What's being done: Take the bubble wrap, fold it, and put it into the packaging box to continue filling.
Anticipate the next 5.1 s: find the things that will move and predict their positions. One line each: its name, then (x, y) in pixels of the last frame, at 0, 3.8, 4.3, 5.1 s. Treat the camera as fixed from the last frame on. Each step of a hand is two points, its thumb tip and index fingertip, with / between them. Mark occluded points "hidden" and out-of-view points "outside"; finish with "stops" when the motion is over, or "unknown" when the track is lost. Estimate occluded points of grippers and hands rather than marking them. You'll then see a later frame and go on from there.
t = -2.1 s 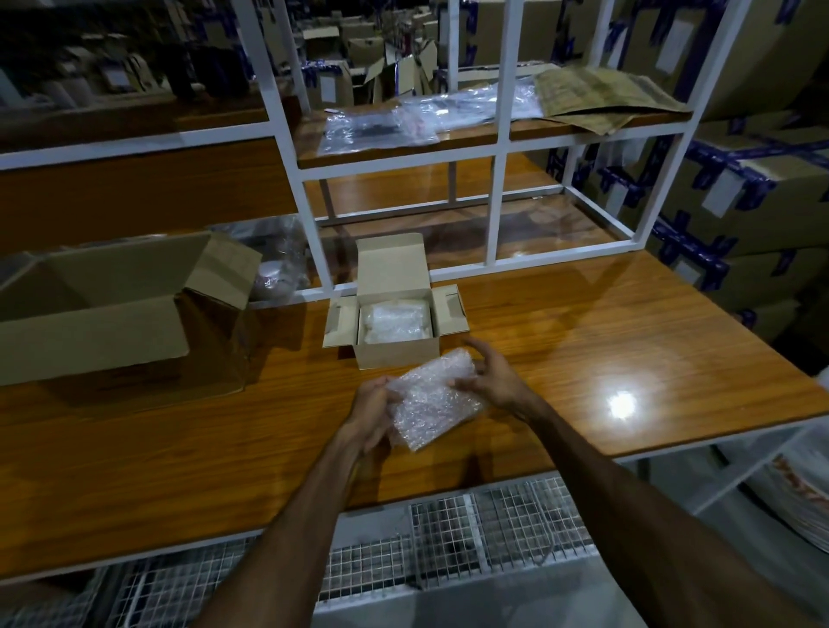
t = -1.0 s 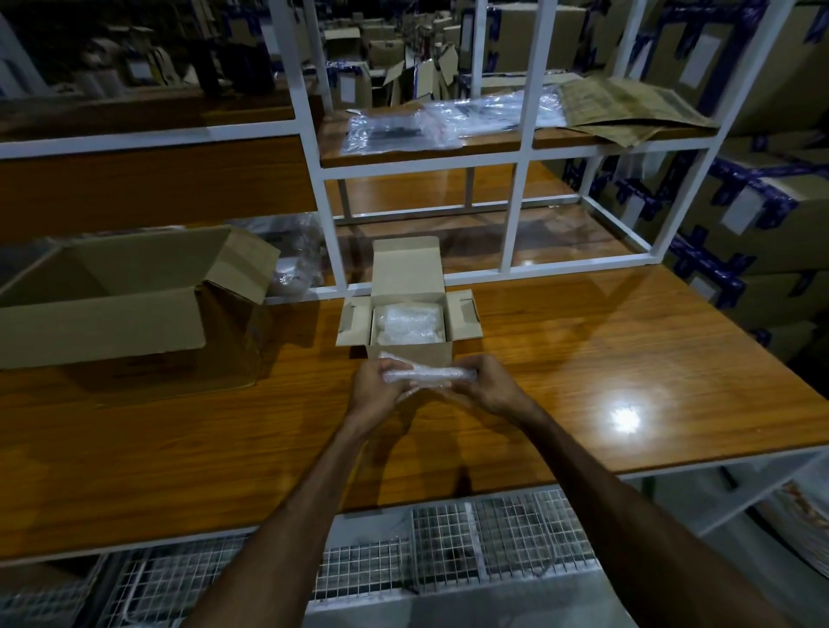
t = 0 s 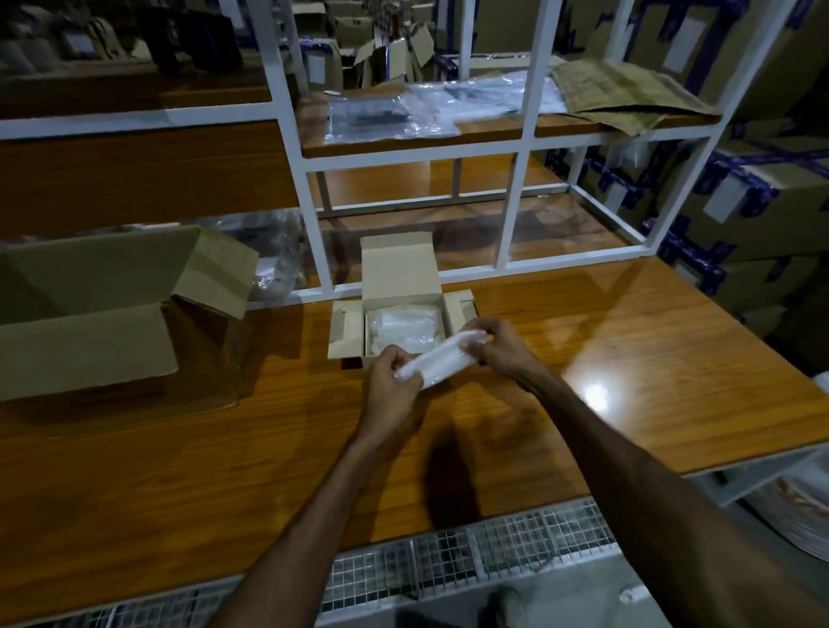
folded bubble wrap piece: (440, 359) (438, 334) stops
left hand: (418, 372)/(413, 365) (447, 352)/(442, 355) (448, 354)/(442, 362) (450, 362)/(443, 357)
right hand: (464, 342)/(463, 336) (451, 316)/(437, 319) (446, 316)/(433, 319) (451, 308)/(439, 314)

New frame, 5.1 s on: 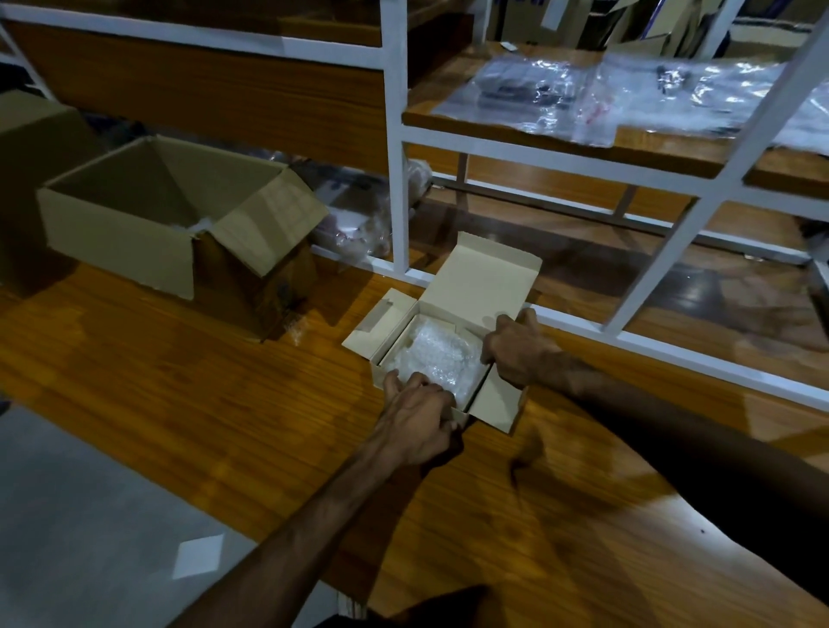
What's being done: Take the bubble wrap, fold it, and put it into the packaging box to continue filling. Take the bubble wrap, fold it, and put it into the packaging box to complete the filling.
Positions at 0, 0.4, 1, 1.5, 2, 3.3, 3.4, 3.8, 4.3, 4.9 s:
long bubble wrap sheet: hidden hidden hidden hidden (185, 217) (252, 234) (256, 235) (196, 156) (204, 170) (281, 298)
left hand: (452, 421)/(452, 410) (443, 425)/(453, 409) (439, 412)/(449, 394) (310, 378)/(318, 370) (173, 200)/(185, 197) unknown
right hand: (501, 357)/(487, 355) (496, 354)/(475, 342) (489, 333)/(470, 333) (355, 335)/(330, 334) (208, 177)/(197, 179) (234, 188)/(235, 188) (235, 182)/(235, 183) (201, 134)/(213, 109) (229, 145)/(235, 133) (333, 250)/(304, 266)

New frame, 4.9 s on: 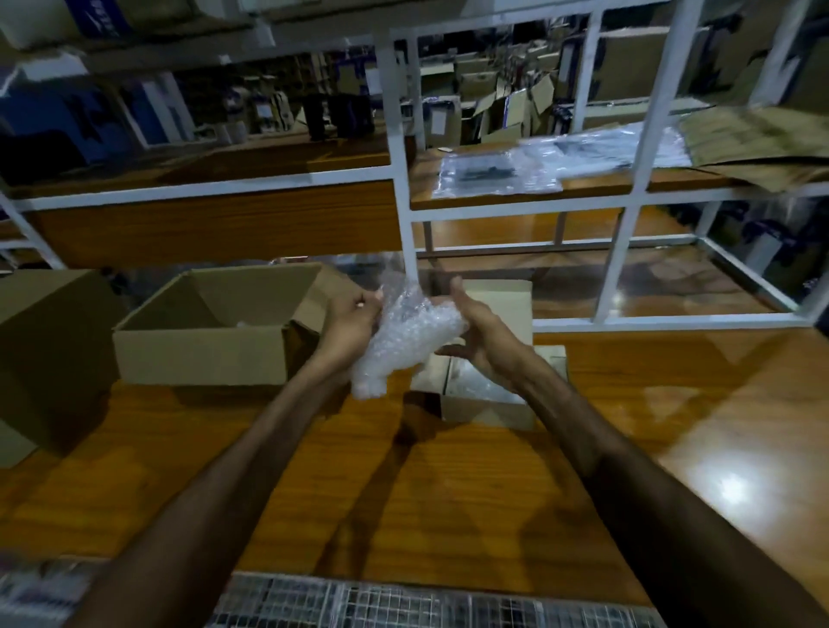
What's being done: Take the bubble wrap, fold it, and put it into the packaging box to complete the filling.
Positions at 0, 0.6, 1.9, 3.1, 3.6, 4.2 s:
long bubble wrap sheet: (404, 334) (467, 402) (455, 478) (447, 501) (450, 502) (462, 506)
left hand: (383, 292)/(387, 316) (382, 362)/(399, 371) (311, 448)/(317, 455) (381, 500)/(354, 462) (349, 506)/(329, 501) (342, 514)/(335, 515)
right hand: (452, 281)/(418, 305) (507, 382)/(499, 358) (606, 470)/(601, 469) (513, 499)/(535, 457) (564, 512)/(580, 470) (589, 539)/(611, 549)

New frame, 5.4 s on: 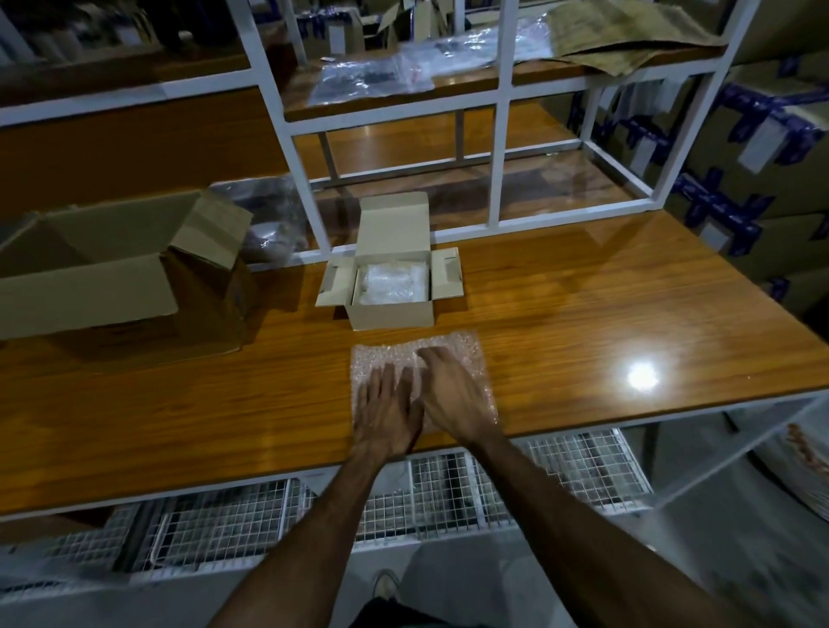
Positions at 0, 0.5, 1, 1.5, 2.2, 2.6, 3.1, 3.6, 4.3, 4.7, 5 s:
long bubble wrap sheet: (421, 382) (413, 383) (418, 386) (428, 383) (455, 374) (455, 357) (447, 379) (455, 380) (439, 337) (429, 327) (415, 300)
left hand: (423, 399)/(404, 365) (397, 394)/(373, 368) (365, 405)/(349, 401) (376, 390)/(370, 385) (461, 394)/(463, 375) (474, 407)/(449, 358) (453, 400)/(428, 365) (439, 416)/(425, 400) (402, 353)/(384, 327) (421, 358)/(417, 322) (399, 327)/(398, 300)
right hand: (419, 369)/(420, 350) (436, 381)/(453, 351) (472, 377)/(477, 355) (471, 379)/(485, 355) (502, 365)/(499, 354) (420, 364)/(418, 354) (456, 362)/(452, 336) (464, 364)/(467, 315) (469, 327)/(474, 315) (458, 314)/(467, 289) (444, 293)/(456, 264)

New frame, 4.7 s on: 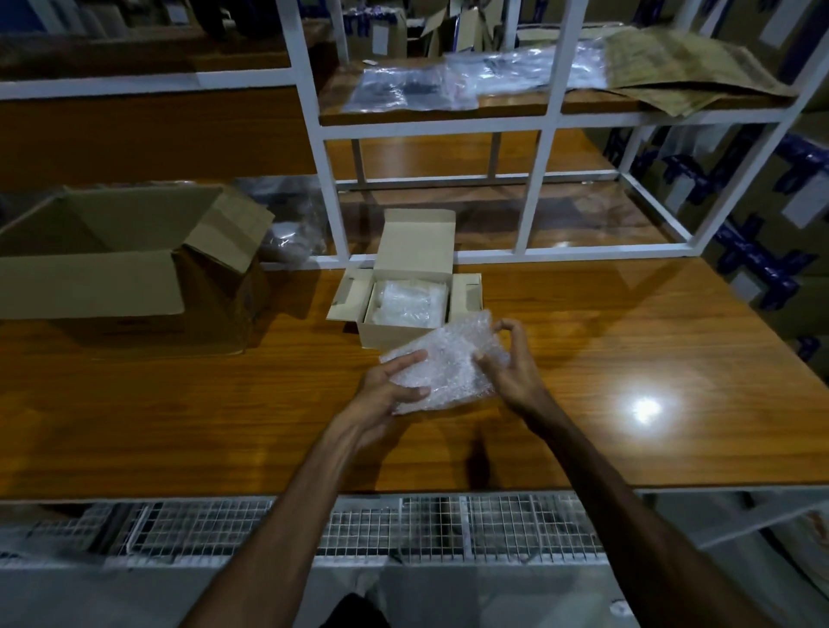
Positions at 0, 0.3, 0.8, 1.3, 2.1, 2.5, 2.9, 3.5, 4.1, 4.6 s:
long bubble wrap sheet: (444, 363) (433, 331) (416, 304) (404, 283) (380, 281) (376, 287) (378, 289) (377, 301) stops
left hand: (432, 396)/(432, 355) (412, 358)/(414, 327) (402, 324)/(400, 282) (384, 291)/(378, 284) (374, 302)/(371, 292) (378, 311)/(374, 317) (379, 315)/(374, 321) (382, 307)/(374, 307) (383, 311)/(372, 316) (378, 322)/(374, 322)
right hand: (477, 353)/(490, 328) (465, 329)/(481, 299) (437, 301)/(437, 277) (418, 280)/(429, 282) (385, 273)/(384, 266) (377, 278)/(373, 271) (395, 282)/(370, 279) (377, 284)/(368, 288) (380, 282)/(379, 284) (389, 270)/(377, 276)

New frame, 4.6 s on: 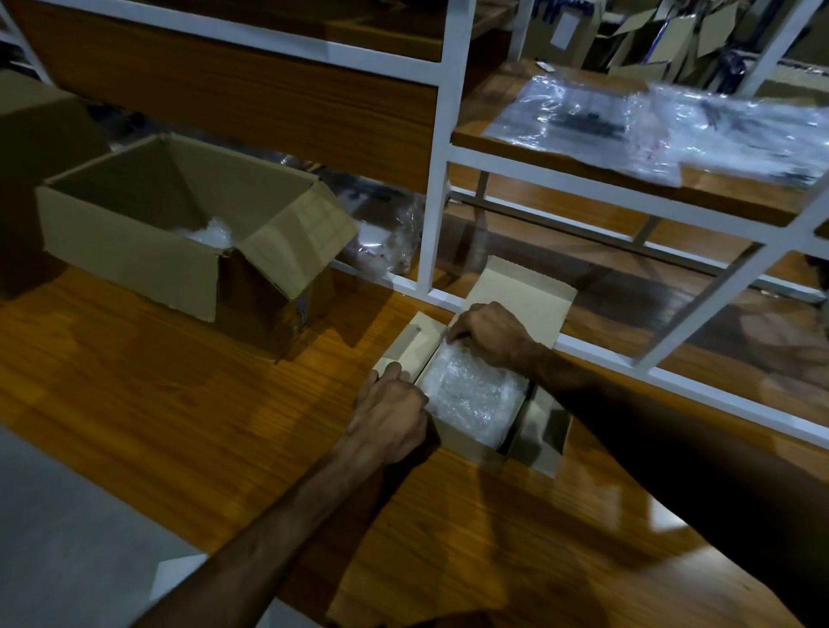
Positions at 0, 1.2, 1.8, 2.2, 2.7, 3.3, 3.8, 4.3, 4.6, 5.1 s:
left hand: (424, 410)/(421, 402) (418, 416)/(422, 398) (407, 416)/(423, 401) (420, 419)/(427, 408) (452, 444)/(456, 429) (463, 445)/(464, 444) (464, 454)/(478, 447) (426, 426)/(431, 427) (431, 448)/(430, 430) (365, 439)/(388, 429)
right hand: (466, 338)/(449, 338) (458, 343)/(449, 338) (455, 357)/(452, 347) (448, 366)/(441, 353) (450, 360)/(450, 350) (467, 366)/(451, 359) (469, 382)/(456, 369) (506, 453)/(494, 446) (501, 457)/(493, 446) (463, 454)/(457, 426)

